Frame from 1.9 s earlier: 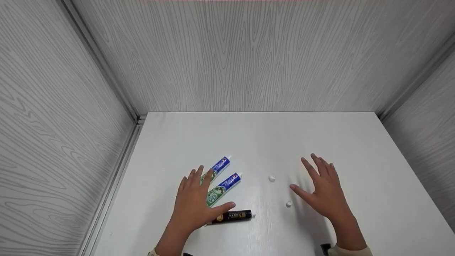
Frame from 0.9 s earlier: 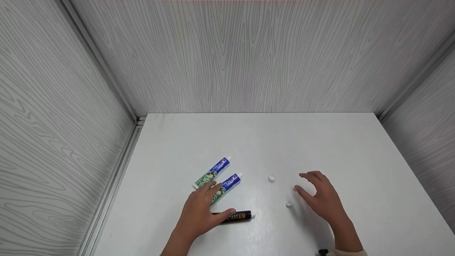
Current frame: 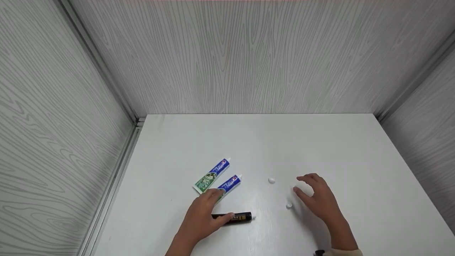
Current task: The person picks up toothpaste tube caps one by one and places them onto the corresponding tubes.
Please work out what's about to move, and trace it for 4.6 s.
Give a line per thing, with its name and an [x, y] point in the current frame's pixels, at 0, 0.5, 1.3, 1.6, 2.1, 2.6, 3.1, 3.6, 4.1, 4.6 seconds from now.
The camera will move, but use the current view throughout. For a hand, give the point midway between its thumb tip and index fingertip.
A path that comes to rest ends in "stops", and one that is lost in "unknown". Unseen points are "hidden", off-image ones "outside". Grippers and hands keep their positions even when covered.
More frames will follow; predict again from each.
black toothpaste tube: [230, 218] [230, 218] [230, 218] [230, 218] [231, 218] [231, 217] [232, 217] [233, 213] [234, 209] [234, 205]
left hand: [227, 199] [227, 203] [232, 207] [236, 210] [237, 214] [237, 216] [239, 215] [239, 210] [239, 205] [240, 200]
right hand: [292, 181] [287, 180] [281, 178] [278, 176] [274, 176] [272, 177] [268, 177] [269, 175] [271, 176] [271, 182]

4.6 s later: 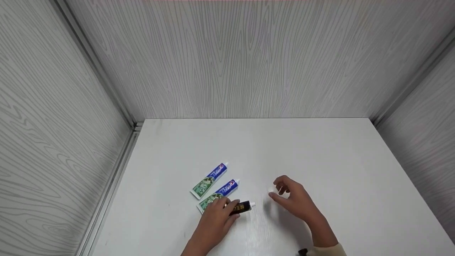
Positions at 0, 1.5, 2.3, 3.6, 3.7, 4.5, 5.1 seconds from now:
black toothpaste tube: [231, 210] [238, 211] [241, 213] [242, 213] stops
wide white toothpaste cap: [272, 189] [270, 200] [265, 207] [265, 207] [265, 207] [269, 209] [268, 208]
left hand: [237, 205] [245, 205] [247, 209] [248, 209] [249, 210] stops
right hand: [268, 186] [263, 197] [260, 205] [258, 204] [259, 204] [262, 198] [269, 197]

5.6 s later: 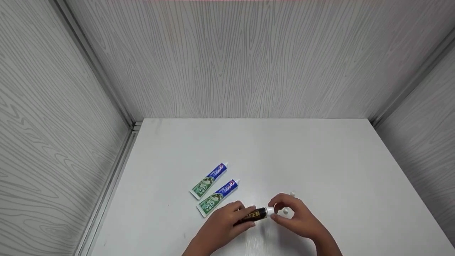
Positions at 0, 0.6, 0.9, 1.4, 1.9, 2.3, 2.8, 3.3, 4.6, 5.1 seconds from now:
right hand: [266, 207] [269, 206] [272, 196] [271, 210] [269, 208] [272, 205] [270, 210] stops

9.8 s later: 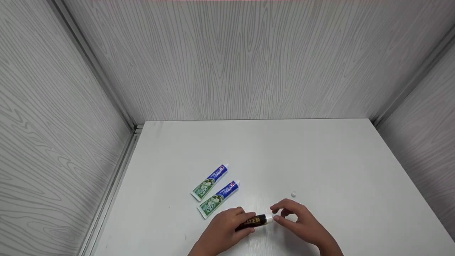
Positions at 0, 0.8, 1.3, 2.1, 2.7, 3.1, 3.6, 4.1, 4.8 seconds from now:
black toothpaste tube: [246, 223] [240, 226] stops
wide white toothpaste cap: [269, 219] [264, 225] [261, 226] stops
left hand: [254, 219] [246, 222] [244, 224] [239, 209] [227, 194] [225, 190] stops
right hand: [269, 210] [276, 202] [277, 201] [283, 198] [292, 192] [294, 191] [292, 192] stops

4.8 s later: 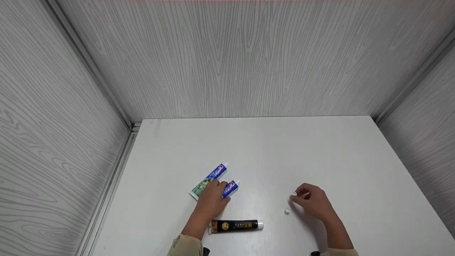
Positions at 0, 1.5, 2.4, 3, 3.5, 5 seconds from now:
blue and green toothpaste tube: [220, 197] [225, 202] [242, 214] [244, 216] stops
small white toothpaste cap: [294, 193] [289, 197] [277, 203] [274, 207] stops
left hand: [226, 187] [235, 194] [251, 207] [253, 209] stops
right hand: [290, 192] [283, 194] [271, 200] [268, 203] [267, 204] [270, 201]

